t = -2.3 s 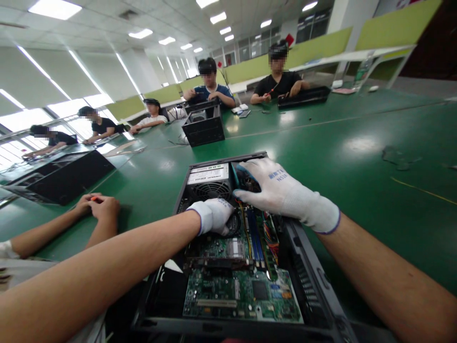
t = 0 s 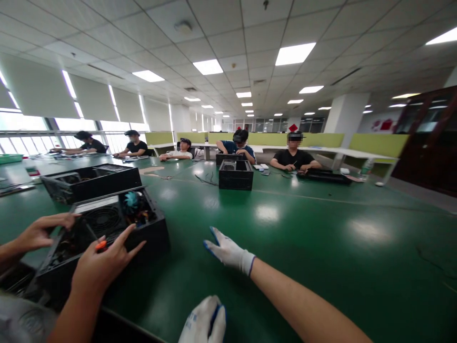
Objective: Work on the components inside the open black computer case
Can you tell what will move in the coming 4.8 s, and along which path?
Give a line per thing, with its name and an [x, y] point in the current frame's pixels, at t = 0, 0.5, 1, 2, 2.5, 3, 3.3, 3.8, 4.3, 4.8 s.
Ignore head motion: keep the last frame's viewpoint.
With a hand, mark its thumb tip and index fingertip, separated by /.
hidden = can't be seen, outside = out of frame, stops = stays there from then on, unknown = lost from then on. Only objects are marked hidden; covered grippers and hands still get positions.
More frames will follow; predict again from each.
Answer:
black computer case with red card: [236, 174] [236, 174] [236, 174] [236, 174] [236, 174] [236, 174] [236, 174] [236, 174] [236, 174] [236, 193]
right hand: [204, 241]/[212, 227] [289, 264]/[287, 245] [299, 276]/[290, 263] [300, 268]/[299, 248] [300, 268]/[296, 250] [299, 269]/[297, 248] [299, 271]/[296, 249] [299, 269]/[297, 248] [297, 265]/[297, 248] [296, 266]/[296, 249]

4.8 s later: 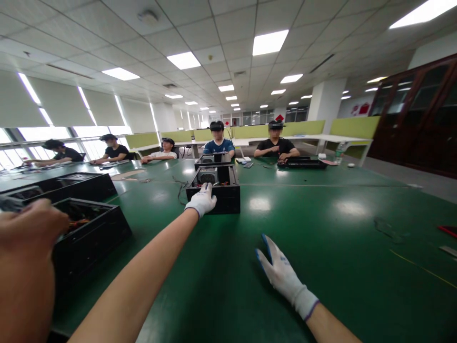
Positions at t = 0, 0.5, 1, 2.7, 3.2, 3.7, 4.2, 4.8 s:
black computer case with red card: [214, 189] [217, 195] [222, 242] [233, 296] [244, 301] stops
left hand: [216, 196]/[212, 187] [216, 199]/[213, 193] [215, 267]/[219, 254] outside [223, 268]/[225, 257] [216, 280]/[225, 257] [220, 275]/[224, 264] [221, 274]/[224, 262]
right hand: [259, 253]/[263, 236] [257, 249]/[264, 234] [263, 236]/[264, 211] [250, 262]/[245, 235] [255, 261]/[249, 241] [258, 259]/[248, 244] stops

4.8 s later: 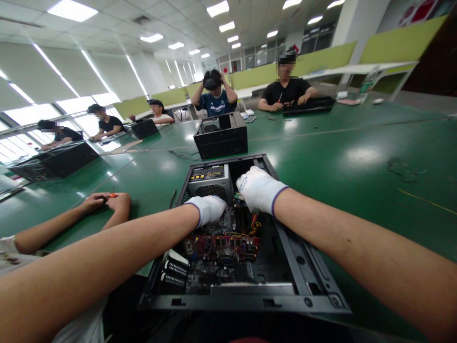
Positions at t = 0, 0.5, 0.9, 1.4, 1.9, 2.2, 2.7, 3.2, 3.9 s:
black computer case with red card: [236, 243] [236, 243] [236, 243] [236, 243] [236, 243] [236, 243] [236, 243] [218, 232] [78, 200]
black cooler fan with orange sticker: [243, 191] [243, 190] [243, 190] [243, 191] [243, 192] [235, 196] [227, 211] hidden hidden
left hand: [219, 223]/[223, 214] [218, 222]/[223, 213] [217, 222]/[222, 213] [217, 223]/[223, 213] [218, 232]/[224, 212] [220, 222]/[219, 204] [206, 232]/[203, 235] [162, 283]/[174, 274] [51, 252]/[86, 237]
right hand: [251, 207]/[243, 196] [252, 208]/[243, 195] [251, 209]/[243, 195] [251, 209]/[243, 195] [246, 214]/[241, 192] [243, 220]/[237, 191] [228, 218]/[226, 189] [266, 193]/[253, 183] [152, 183]/[165, 170]

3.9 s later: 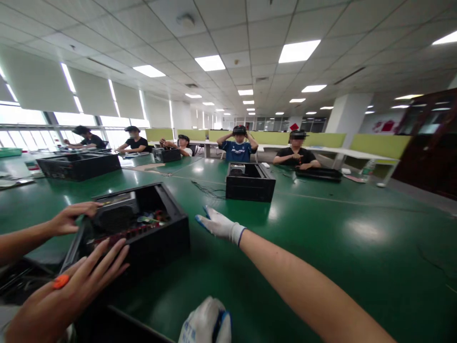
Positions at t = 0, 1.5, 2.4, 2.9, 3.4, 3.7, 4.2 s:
black computer case with dark motherboard: [250, 182] [261, 200] [319, 278] [327, 301] [325, 298] [321, 297] [319, 293]
black cooler fan with yellow sticker: hidden hidden [331, 275] [331, 275] [331, 275] [331, 275] [288, 268]
right hand: [200, 214]/[207, 203] [259, 208]/[262, 202] outside/[352, 339] outside outside [315, 306]/[311, 298] [272, 289]/[271, 269]

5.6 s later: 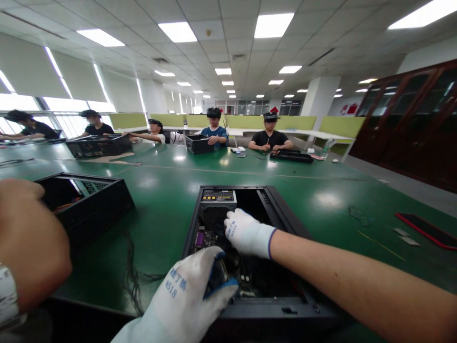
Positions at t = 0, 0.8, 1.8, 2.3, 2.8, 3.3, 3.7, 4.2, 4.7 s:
black computer case with dark motherboard: [250, 252] [253, 257] [256, 257] [260, 265] stops
black cooler fan with yellow sticker: [230, 235] [243, 224] [251, 222] [259, 221] [264, 224] [264, 225] [261, 224] stops
left hand: [227, 279]/[226, 256] [230, 283]/[226, 255] [225, 280]/[225, 250] [229, 249]/[227, 237] [225, 246]/[223, 239] [222, 241]/[221, 238] stops
right hand: [234, 246]/[235, 240] [251, 229]/[254, 227] [245, 221]/[251, 221] [259, 219]/[254, 220] [261, 226]/[258, 227] [260, 227]/[259, 228] stops

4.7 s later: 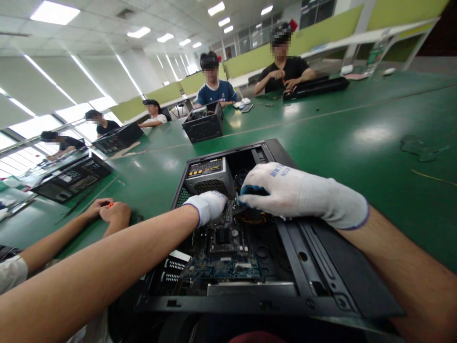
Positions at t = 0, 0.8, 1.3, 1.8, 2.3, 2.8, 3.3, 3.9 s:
black computer case with green motherboard: [204, 124] [204, 124] [204, 124] [204, 124] [204, 124] [203, 144] [205, 155] [206, 199]
black computer case with dark motherboard: [251, 241] [240, 235] [193, 234] [118, 227] [85, 212] stops
black cooler fan with yellow sticker: [248, 195] [243, 182] [243, 182] hidden hidden hidden hidden hidden
left hand: [223, 213]/[223, 209] [229, 202]/[223, 203] [163, 264]/[169, 268] [155, 263]/[150, 243] [171, 237]/[179, 230] [208, 220]/[211, 220] [207, 218]/[209, 218] [190, 224]/[189, 227]
right hand: [241, 201]/[249, 200] [290, 183]/[289, 163] unknown

